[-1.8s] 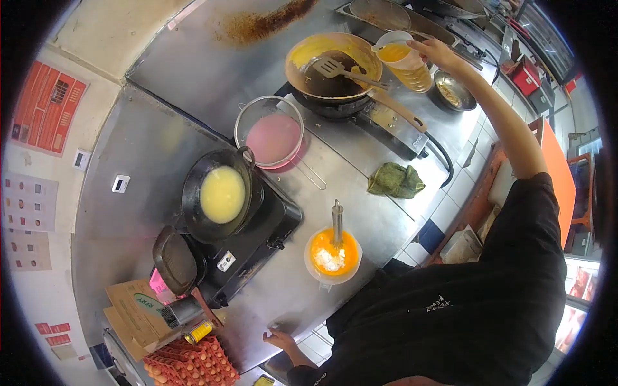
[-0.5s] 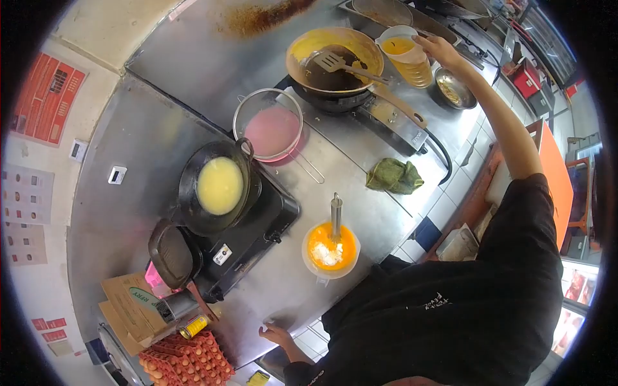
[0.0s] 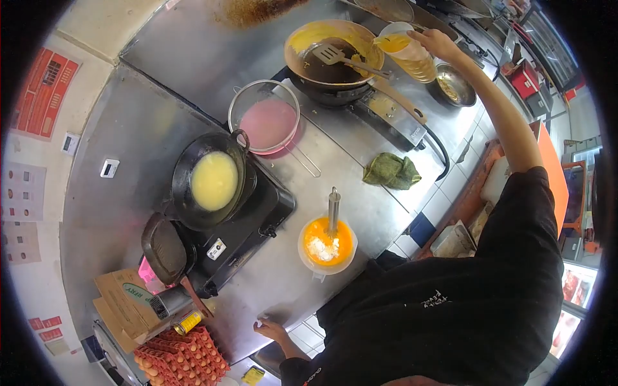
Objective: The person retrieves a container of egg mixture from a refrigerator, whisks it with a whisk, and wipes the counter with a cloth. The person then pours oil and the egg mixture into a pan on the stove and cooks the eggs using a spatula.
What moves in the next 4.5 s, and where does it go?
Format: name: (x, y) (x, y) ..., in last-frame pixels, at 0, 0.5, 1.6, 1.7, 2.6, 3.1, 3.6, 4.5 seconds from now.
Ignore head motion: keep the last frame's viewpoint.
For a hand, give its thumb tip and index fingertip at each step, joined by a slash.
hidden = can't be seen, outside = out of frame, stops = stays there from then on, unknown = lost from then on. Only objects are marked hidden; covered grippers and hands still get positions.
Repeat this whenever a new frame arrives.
clear plastic oil jug: (407, 53) (406, 52) (404, 54) (404, 55) (389, 42) (379, 39) (377, 40) (375, 41)
right hand: (407, 34)/(423, 46) (407, 33)/(421, 44) (399, 33)/(418, 43) (399, 33)/(418, 44) (390, 20)/(397, 20) (368, 12)/(390, 20) stops

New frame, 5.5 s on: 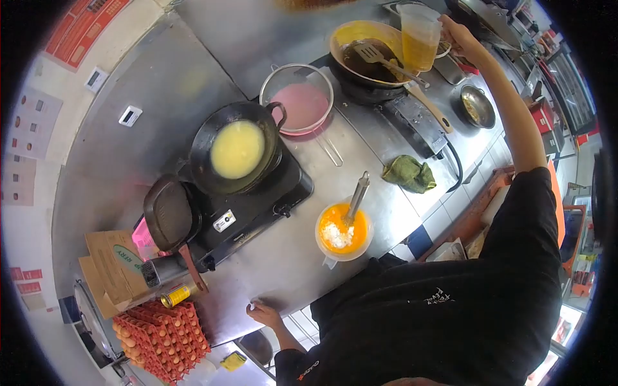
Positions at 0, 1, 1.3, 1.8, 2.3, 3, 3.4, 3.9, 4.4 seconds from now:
clear plastic oil jug: (420, 38) (109, 228) (115, 243) (130, 234) stops
green cloth: (408, 174) (408, 174) (408, 174) (408, 174) (408, 174) (443, 166) (422, 88) (454, 123) (454, 123)
slotted spatula: (385, 62) (385, 62) (385, 62) (385, 62) (385, 62) (385, 62) (385, 62) (385, 62) (402, 56)
left hand: (254, 302)/(248, 305) (243, 316)/(238, 307) (243, 316)/(238, 308) (246, 315)/(242, 307) (250, 314)/(244, 307) (317, 317)/(306, 316) (352, 314)/(339, 313) (365, 314)/(354, 315) (387, 267)/(380, 266)
right hand: (438, 18)/(446, 35) (97, 218)/(107, 221) (111, 236)/(120, 237) (139, 240)/(142, 235) (169, 331)/(174, 324) (457, 170)/(454, 157) (432, 97)/(430, 88) (456, 104)/(454, 98) (433, 60)/(436, 59)

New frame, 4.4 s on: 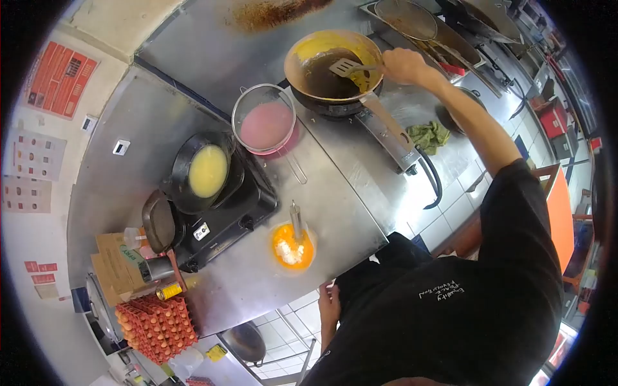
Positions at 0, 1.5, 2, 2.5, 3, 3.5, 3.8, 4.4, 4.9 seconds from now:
slotted spatula: (361, 68) (383, 57) (375, 44) (371, 52) (369, 57) (378, 52) (382, 56) (388, 53) (380, 39)
left hand: (335, 286)/(331, 282) (383, 110)/(390, 117) (395, 115)/(399, 121) (402, 110)/(405, 120) (400, 110)/(404, 119) unknown
right hand: (384, 70)/(390, 67) (424, 51)/(415, 45) (411, 48)/(401, 38) (406, 58)/(395, 45) (400, 64)/(394, 53) (421, 47)/(404, 41) (426, 50)/(406, 44) (421, 39)/(408, 38) (399, 15)/(388, 18)

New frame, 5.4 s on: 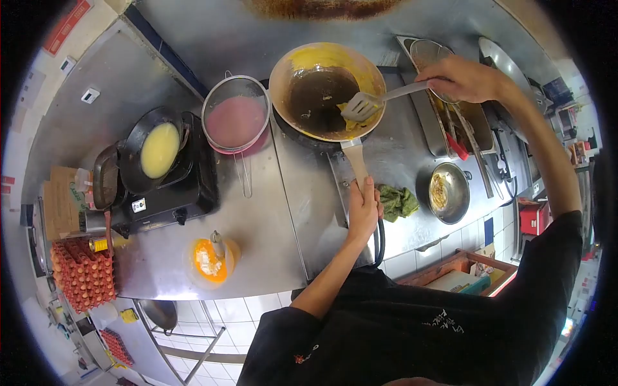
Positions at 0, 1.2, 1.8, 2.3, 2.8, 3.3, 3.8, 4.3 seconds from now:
slotted spatula: (386, 96) (368, 107) (306, 34) (319, 51) (233, 133) (239, 144) stops
left hand: (368, 178)/(371, 186) (369, 177)/(372, 187) (368, 180)/(371, 186) (359, 202)/(353, 192) (252, 297)/(247, 293) (189, 283)/(185, 276) (194, 274)/(198, 284) (193, 274)/(197, 279)
right hand: (432, 84)/(422, 80) (420, 84)/(412, 91) (361, 48)/(354, 44) (357, 73)/(355, 66) (249, 162)/(245, 164) (249, 179)/(248, 175) (184, 262)/(187, 266) (367, 229)/(360, 233)

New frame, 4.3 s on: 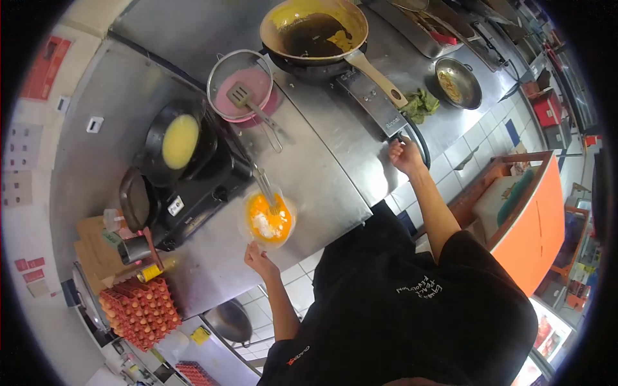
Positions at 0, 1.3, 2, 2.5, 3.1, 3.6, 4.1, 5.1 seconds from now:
right hand: (402, 135)/(398, 140) (401, 137)/(397, 139) (399, 136)/(393, 142) (397, 140)/(398, 145) (400, 139)/(400, 138) (400, 135)/(395, 142) (398, 139)/(400, 141) (381, 87)/(381, 93)

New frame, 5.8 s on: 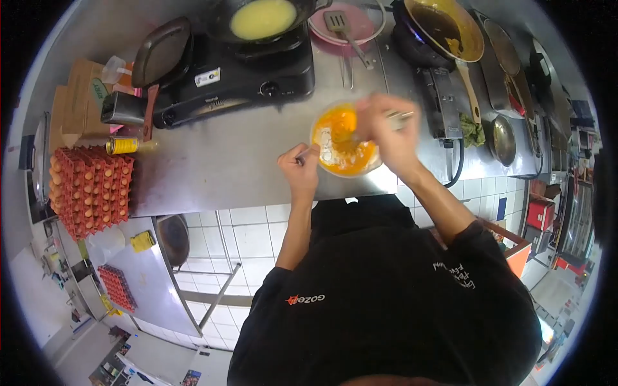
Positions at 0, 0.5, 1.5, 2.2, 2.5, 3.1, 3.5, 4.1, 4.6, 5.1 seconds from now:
beige frying pan: (444, 28) (444, 28) (444, 28) (444, 28) (444, 28) (453, 27) (473, 32) stops
plastic jug of egg mixture: (347, 141) (398, 148) (436, 166) (471, 162) (463, 156) (458, 151) (462, 156) (482, 153) (484, 162) (487, 156)
metal whisk: (372, 127) (441, 135) (480, 157) (511, 139) (512, 117) (512, 117) (517, 121) (539, 147) (545, 150) (540, 150)
left hand: (314, 146)/(305, 164) (361, 141)/(346, 158) (402, 152)/(393, 164) (450, 146)/(435, 155) (442, 145)/(427, 149) (434, 144)/(422, 159) (442, 142)/(429, 153) (462, 141)/(449, 153) (465, 145)/(452, 156) (470, 143)/(458, 153)
right hand: (369, 96)/(377, 126) (421, 113)/(427, 136) (477, 144)/(477, 160) (518, 108)/(501, 111) (496, 95)/(497, 91) (479, 103)/(483, 102) (500, 112)/(489, 109) (526, 139)/(521, 151) (525, 137)/(518, 139) (529, 140)/(521, 145)

